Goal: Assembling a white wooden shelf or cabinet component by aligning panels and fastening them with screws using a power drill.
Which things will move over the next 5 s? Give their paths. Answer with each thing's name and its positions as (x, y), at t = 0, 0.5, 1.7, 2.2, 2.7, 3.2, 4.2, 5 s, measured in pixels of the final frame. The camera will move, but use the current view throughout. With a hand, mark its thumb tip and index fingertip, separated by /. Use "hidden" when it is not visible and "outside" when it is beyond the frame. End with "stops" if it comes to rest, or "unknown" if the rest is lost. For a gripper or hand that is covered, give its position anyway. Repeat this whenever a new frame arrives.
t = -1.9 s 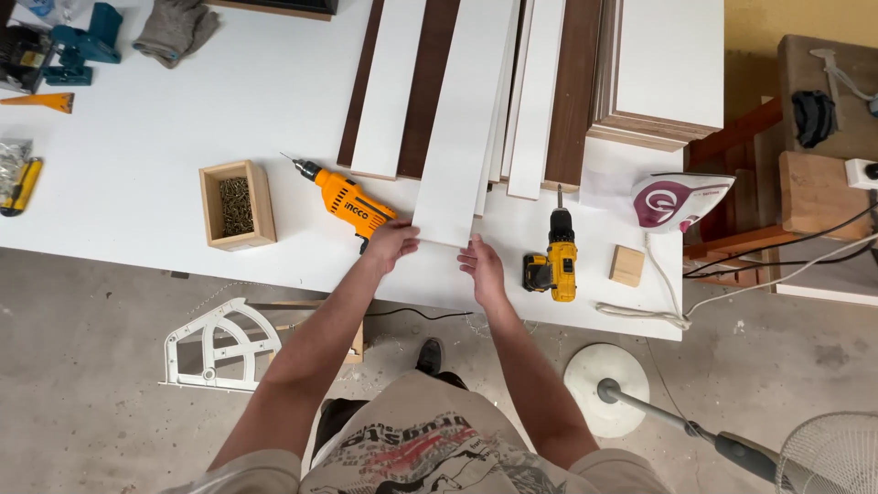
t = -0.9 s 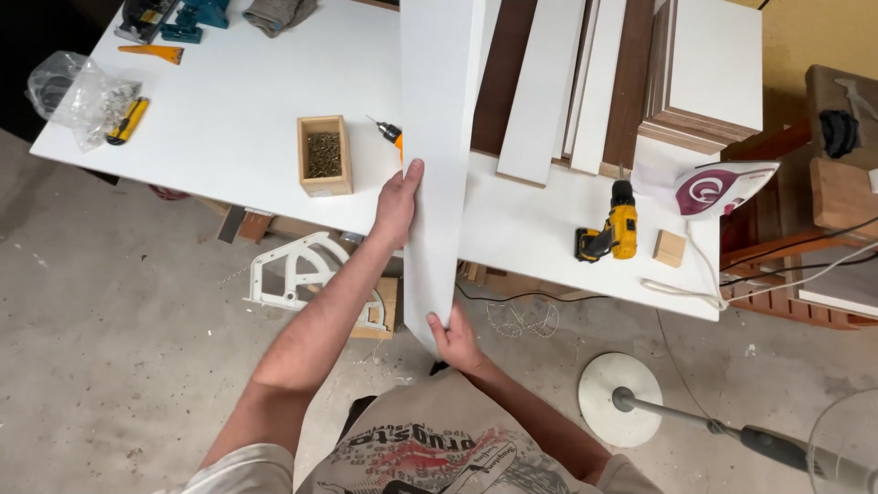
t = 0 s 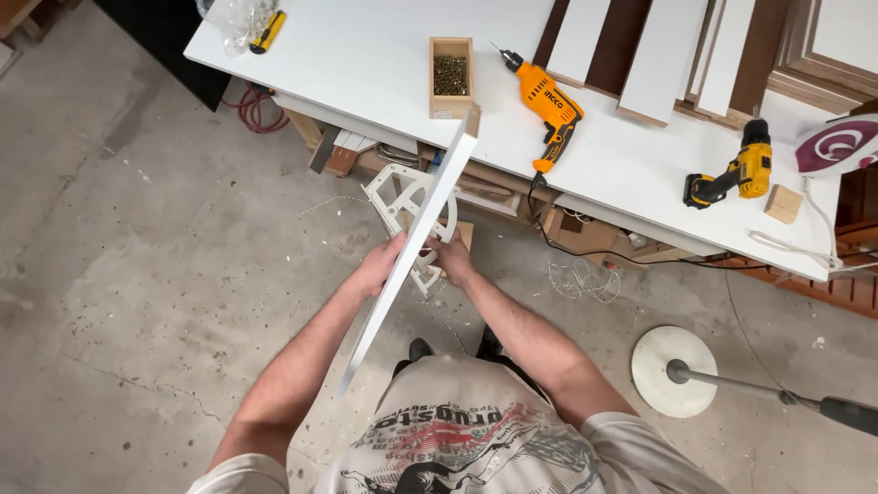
long white laminated panel: (410, 250) (378, 281) (411, 325) (411, 335) (410, 342) (415, 335) (215, 167) (228, 177)
white fan-shaped bracket assembly: (412, 220) (434, 180) stops
left hand: (404, 232)/(411, 256) (368, 265)/(374, 284) (421, 297)/(422, 323) (419, 309)/(423, 334) (413, 316)/(413, 338) (415, 309)/(419, 334) (115, 136)/(194, 163) (169, 156)/(226, 153)
right hand: (428, 238)/(438, 231) (460, 180)/(470, 161) (516, 227)/(507, 220) (511, 235)/(502, 230) (509, 247)/(502, 243) (505, 232)/(504, 229) (430, 267)/(423, 258) (433, 280)/(431, 276)

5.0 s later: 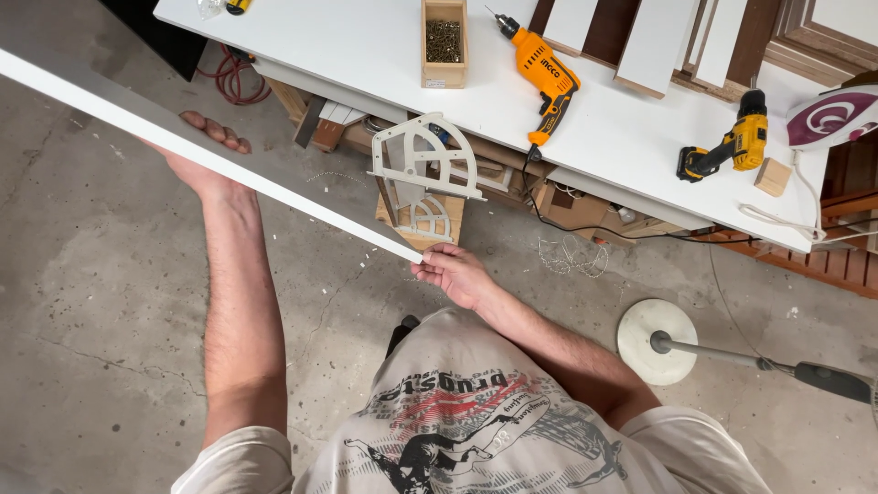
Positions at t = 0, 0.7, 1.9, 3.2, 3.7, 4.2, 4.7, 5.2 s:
long white laminated panel: (206, 151) (215, 157) (356, 321) (452, 222) (444, 218) (443, 208) (440, 187) (436, 168)
left hand: (140, 128)/(203, 125) (183, 117)/(200, 123) (325, 291)/(328, 295) (440, 213)/(428, 217) (431, 208)/(419, 214) (401, 202)/(403, 199) (403, 179)/(410, 150) (405, 180)/(410, 154)
right hand: (425, 258)/(422, 254) (424, 275)/(426, 270) (418, 339)/(387, 300) (485, 236)/(451, 218) (476, 234)/(442, 216) (466, 220)/(449, 206) (457, 201)/(466, 201) (454, 171)/(460, 168)

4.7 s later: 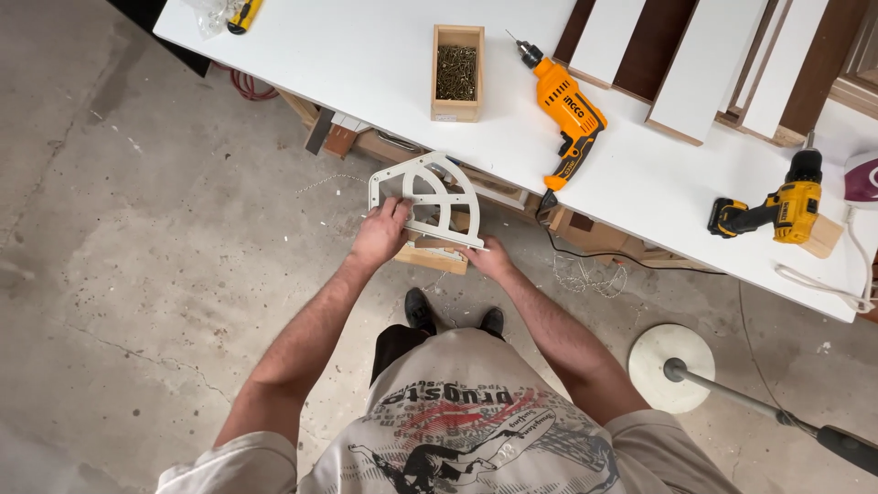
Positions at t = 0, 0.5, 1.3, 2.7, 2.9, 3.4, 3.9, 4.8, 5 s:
long white laminated panel: (442, 236) (438, 215) (439, 221) (438, 227) (439, 226) (442, 227) (443, 229) (439, 230) (435, 230)
white fan-shaped bracket assembly: (427, 199) (427, 201) (432, 209) (431, 215) (433, 214) (435, 214) (437, 217) (433, 218) (427, 218)
left hand: (400, 232)/(409, 203) (403, 233)/(409, 207) (428, 236)/(419, 215) (424, 216)/(432, 209) (424, 219)/(432, 213) (423, 218)/(432, 212) (427, 221)/(434, 213) (418, 220)/(423, 209) (415, 222)/(420, 211)
right hand: (458, 253)/(468, 251) (457, 220)/(464, 215) (455, 220)/(457, 205) (457, 227)/(457, 212) (459, 229)/(460, 216) (486, 216)/(479, 211) (478, 212)/(483, 212) (474, 213)/(480, 212) (466, 216)/(475, 214)

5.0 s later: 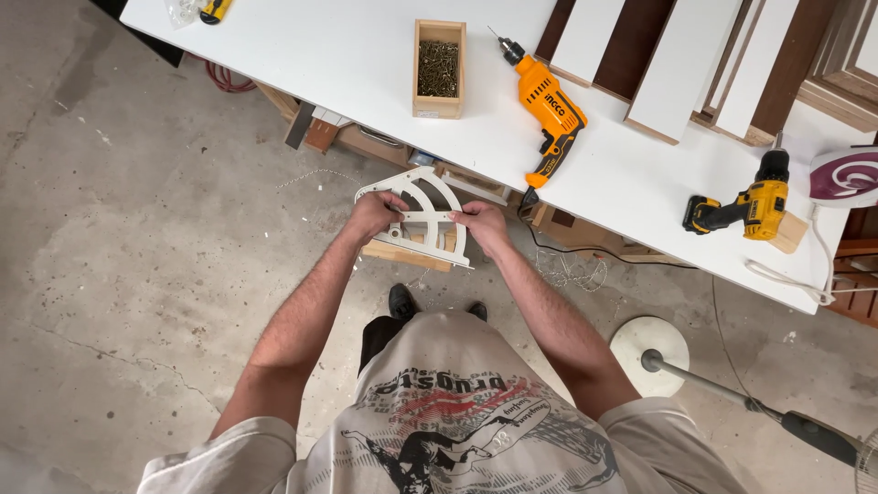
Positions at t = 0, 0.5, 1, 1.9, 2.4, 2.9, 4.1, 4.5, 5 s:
long white laminated panel: (421, 228) (426, 227) (441, 222) (442, 222) hidden hidden hidden hidden hidden
orange corded drill: (550, 104) (550, 104) (550, 104) (550, 104) (550, 104) (560, 91) (484, 193) (475, 187) (471, 177)
left hand: (402, 220)/(406, 209) (411, 216)/(416, 212) (435, 217)/(441, 214) (438, 221)/(445, 217) (439, 217)/(445, 213) (446, 216)/(448, 214) (440, 215)/(445, 211) stops
right hand: (453, 213)/(461, 211) (463, 208)/(469, 208) (459, 205)/(468, 201) (462, 209)/(468, 208) (564, 166)/(577, 174) (572, 111)/(558, 128) (520, 226)/(538, 205) (516, 211)/(532, 199) (511, 197)/(533, 186)

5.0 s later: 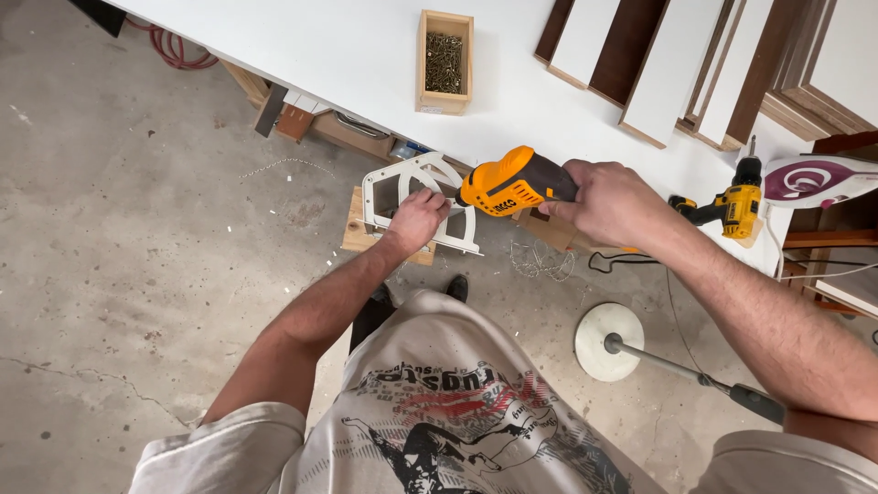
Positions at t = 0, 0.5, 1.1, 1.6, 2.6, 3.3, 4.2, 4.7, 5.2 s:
orange corded drill: (510, 185) (504, 184) (499, 188) (500, 188) (547, 102) (534, 89) stops
small brass screw: hidden hidden hidden hidden hidden hidden hidden (469, 146) (458, 210)
right hand: (552, 206)/(568, 195) (542, 210)/(559, 198) (535, 211)/(552, 199) (543, 215)/(554, 203) (565, 127)/(553, 130) (543, 110)/(542, 153) (436, 72)/(438, 75) (473, 147)/(466, 138) (463, 211)/(465, 211)

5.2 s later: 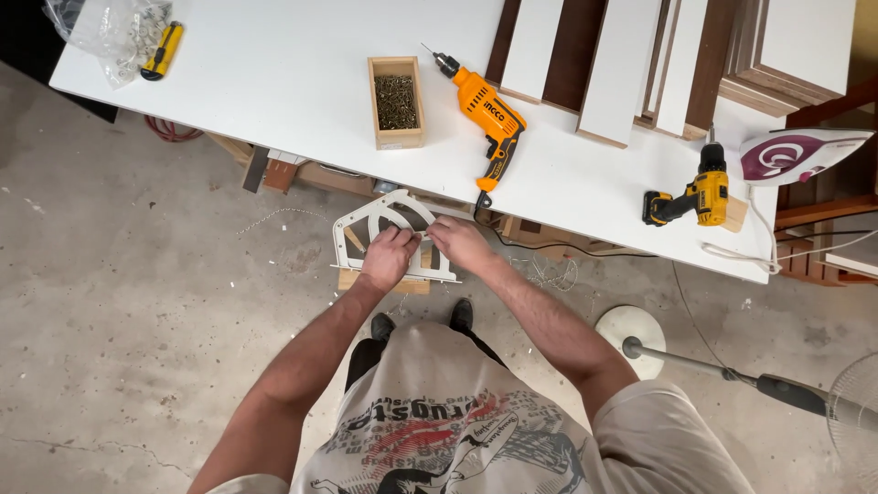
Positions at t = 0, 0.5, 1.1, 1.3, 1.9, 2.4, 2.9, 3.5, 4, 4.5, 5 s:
yellow and black cordless drill: (701, 196) (701, 196) (701, 196) (701, 196) (701, 196) (712, 191) (559, 221) (463, 232) (462, 230) (453, 228) (448, 223)
right hand: (430, 235)/(433, 234) (428, 237)/(431, 239) (424, 241)/(430, 239) (424, 242)/(432, 244) (610, 215)/(631, 232) (695, 176)/(689, 185) (534, 230)/(542, 227) (463, 252)/(481, 247) (464, 252)/(483, 244) (456, 254)/(475, 239) (456, 247)/(473, 232)

